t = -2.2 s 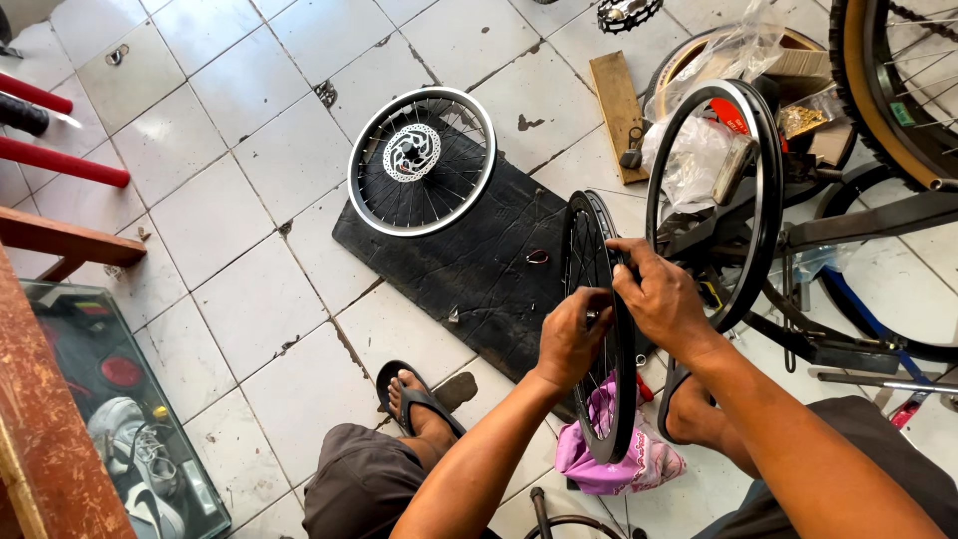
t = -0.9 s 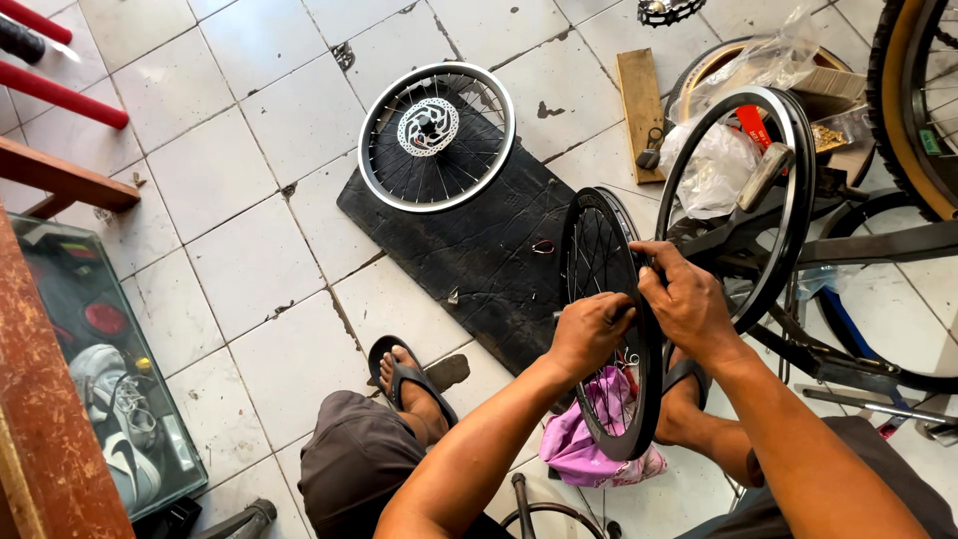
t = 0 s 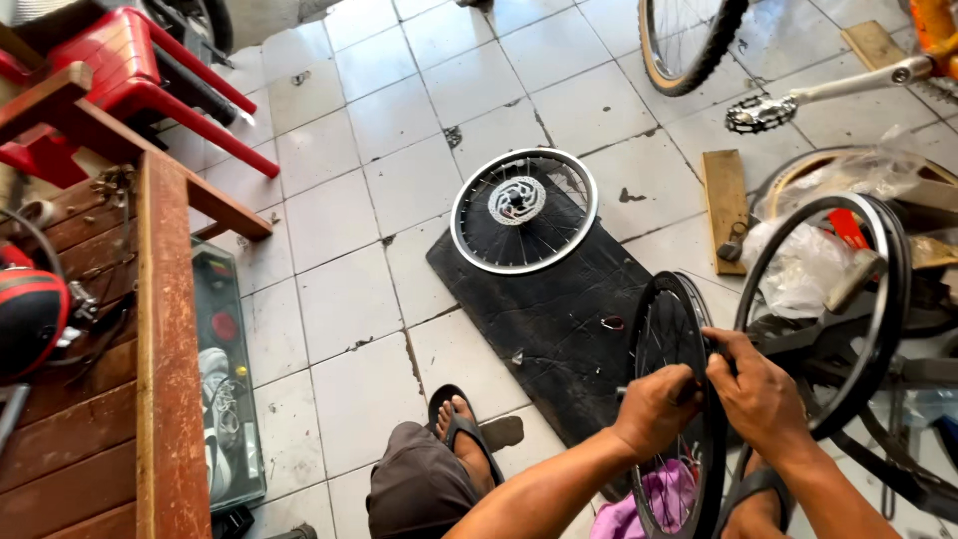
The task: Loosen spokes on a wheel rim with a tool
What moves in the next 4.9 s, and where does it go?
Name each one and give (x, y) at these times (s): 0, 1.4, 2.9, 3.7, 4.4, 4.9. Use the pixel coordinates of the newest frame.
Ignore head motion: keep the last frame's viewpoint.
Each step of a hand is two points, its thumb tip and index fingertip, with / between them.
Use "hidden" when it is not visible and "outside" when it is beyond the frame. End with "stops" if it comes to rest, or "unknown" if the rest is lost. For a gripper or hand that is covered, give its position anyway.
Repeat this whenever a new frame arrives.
left hand: (699, 393)/(687, 392) (690, 370)/(690, 366) (674, 370)/(679, 368) (675, 371)/(676, 375) (705, 406)/(708, 403) (670, 360)/(678, 354)
right hand: (717, 360)/(708, 332) (709, 366)/(695, 341) (702, 369)/(690, 338) (701, 368)/(690, 336) (721, 365)/(714, 332) (692, 381)/(685, 347)

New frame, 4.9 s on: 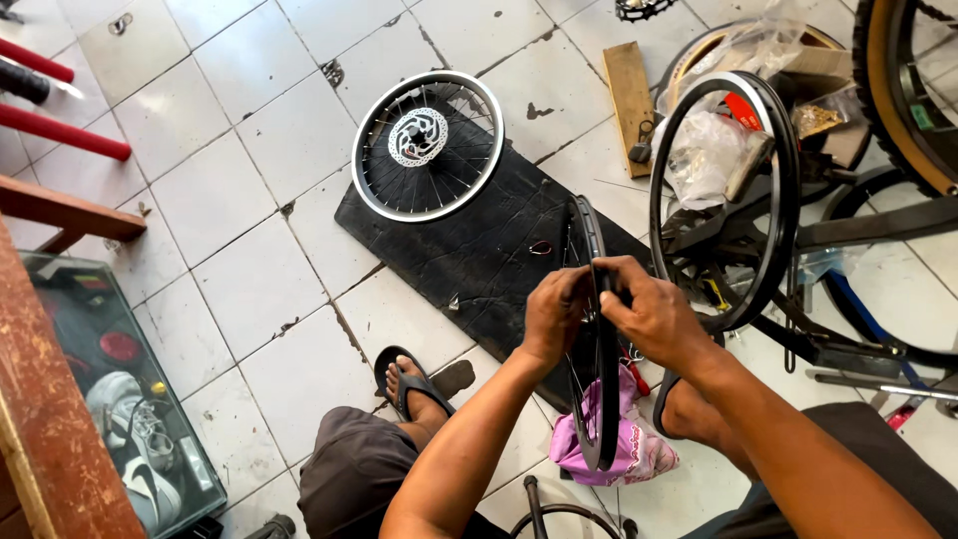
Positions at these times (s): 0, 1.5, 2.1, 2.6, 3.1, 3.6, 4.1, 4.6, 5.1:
black spoked bicycle wheel: (590, 329) (583, 316) (565, 311) (560, 266) (559, 255) (547, 256) stops
left hand: (586, 280)/(593, 272) (581, 284)/(580, 282) (545, 248)/(550, 255) (528, 215)/(537, 217) (519, 213)/(530, 207) (489, 215)/(503, 218) (486, 217)/(502, 221) (485, 219)/(502, 228) (493, 221)/(507, 227)
right hand: (607, 298)/(596, 265) (599, 306)/(600, 253) (575, 271)/(562, 267) (540, 245)/(529, 237) (517, 241)/(509, 241) (508, 241)/(499, 234) (494, 250)/(489, 240) (499, 246)/(490, 237) (497, 242)/(488, 242)

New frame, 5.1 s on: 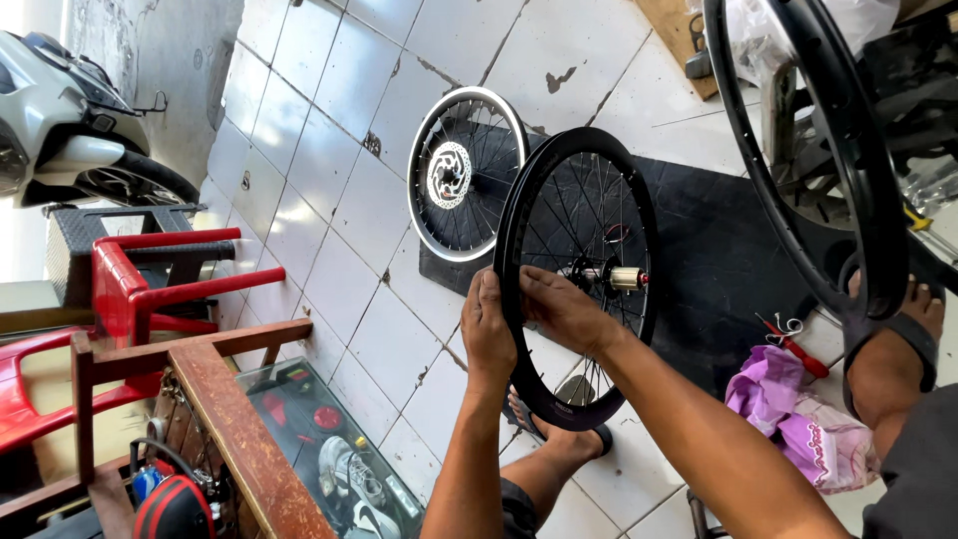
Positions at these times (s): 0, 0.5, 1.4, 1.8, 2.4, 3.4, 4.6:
black spoked bicycle wheel: (576, 277) (575, 274) (574, 274) (570, 272) (572, 275) (569, 278) (567, 257)
left hand: (486, 274)/(513, 265) (479, 271)/(506, 262) (480, 272)/(508, 263) (493, 268)/(499, 260) (494, 264)/(498, 253) (485, 276)/(488, 261) (483, 280)/(487, 285)
right hand: (519, 277)/(509, 280) (520, 284)/(509, 268) (516, 282)/(512, 278) (515, 280)/(512, 284) (522, 276)/(529, 295) (507, 333)/(515, 334) (527, 275)/(516, 266)

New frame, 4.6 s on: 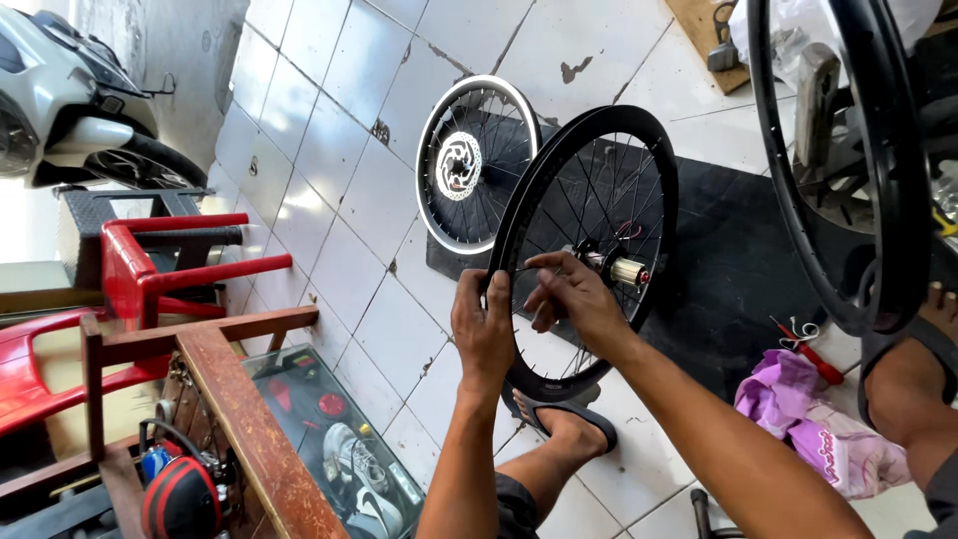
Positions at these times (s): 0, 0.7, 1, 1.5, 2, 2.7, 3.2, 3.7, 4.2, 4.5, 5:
left hand: (496, 277)/(499, 282) (512, 278)/(513, 288) (513, 278)/(514, 289) (517, 279)/(518, 287) (516, 277)/(519, 287) (518, 277)/(517, 286) (517, 279)/(517, 287) (515, 280)/(514, 289) stops
right hand: (541, 272)/(529, 262) (535, 268)/(527, 283) (533, 269)/(528, 279) (536, 265)/(535, 282) (535, 268)/(534, 279) (534, 272)/(532, 277) (531, 270)/(529, 280) (534, 268)/(532, 282) (535, 266)/(530, 282) (536, 270)/(532, 272) (532, 266)/(529, 286)

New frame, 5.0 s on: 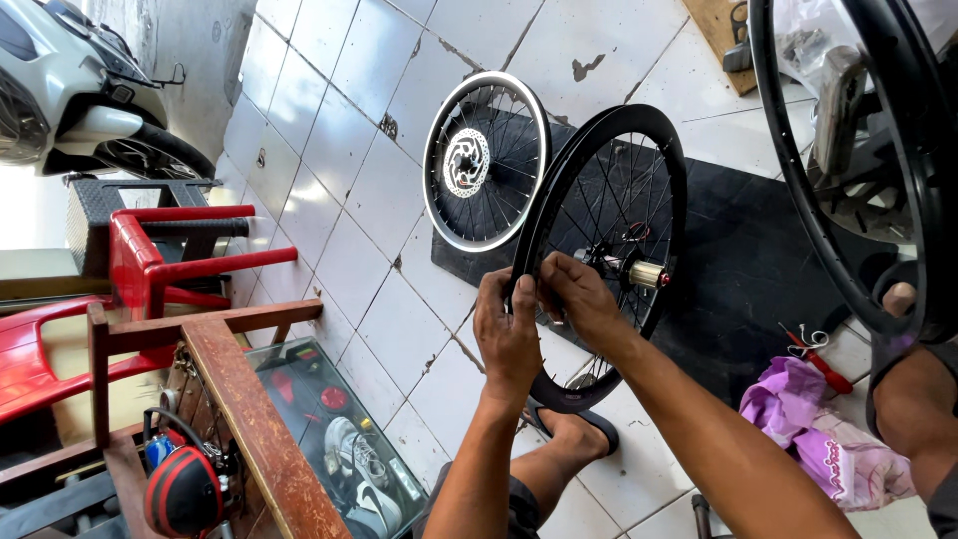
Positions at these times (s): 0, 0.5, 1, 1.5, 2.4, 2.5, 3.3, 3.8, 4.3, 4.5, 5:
black spoked bicycle wheel: (597, 258) (597, 258) (594, 318) (585, 368) (584, 352) (585, 352) (595, 356) (592, 364) (600, 337) (601, 334) (584, 313)
left hand: (520, 276)/(522, 286) (513, 270)/(518, 274) (573, 296)/(551, 283) (535, 364)/(516, 343) (513, 359)/(512, 349) (519, 355)/(515, 344) (527, 365)/(521, 351) (531, 363)/(526, 341) (578, 330)/(558, 314) (579, 319)/(562, 307) (535, 285)/(524, 280)
right hand: (542, 264)/(539, 284) (543, 253)/(545, 281) (587, 273)/(578, 273) (576, 311)/(568, 296) (556, 309)/(551, 298) (557, 316)/(551, 298) (582, 311)/(572, 292) (577, 307)/(568, 326) (597, 285)/(591, 300) (585, 281)/(582, 300) (547, 283)/(548, 288)

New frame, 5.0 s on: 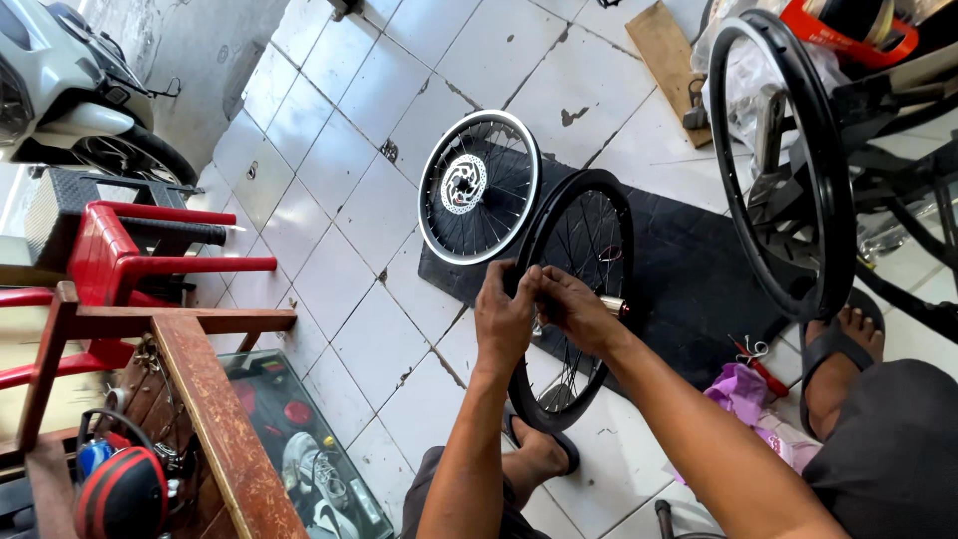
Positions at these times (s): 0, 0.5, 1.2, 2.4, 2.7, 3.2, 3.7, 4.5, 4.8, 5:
black spoked bicycle wheel: (570, 301) (573, 298) (576, 298) (562, 320) (562, 314) (564, 307) (570, 311) (638, 320) (631, 307) (623, 307)
left hand: (533, 267)/(522, 268) (531, 261)/(523, 257) (536, 268)/(527, 263) (536, 278)/(526, 271) (507, 274)/(518, 277) (506, 274)/(515, 275) (522, 263)/(528, 266) (662, 275)/(663, 268) (660, 270)/(659, 260) (652, 268)/(650, 265)
right hand: (538, 278)/(538, 283) (541, 274)/(536, 279) (539, 276)/(538, 268) (546, 284)/(541, 283) (534, 284)/(529, 288) (531, 287)/(529, 291) (558, 279)/(555, 276) (663, 252)/(670, 234) (660, 242)/(660, 224) (652, 239)/(649, 225)

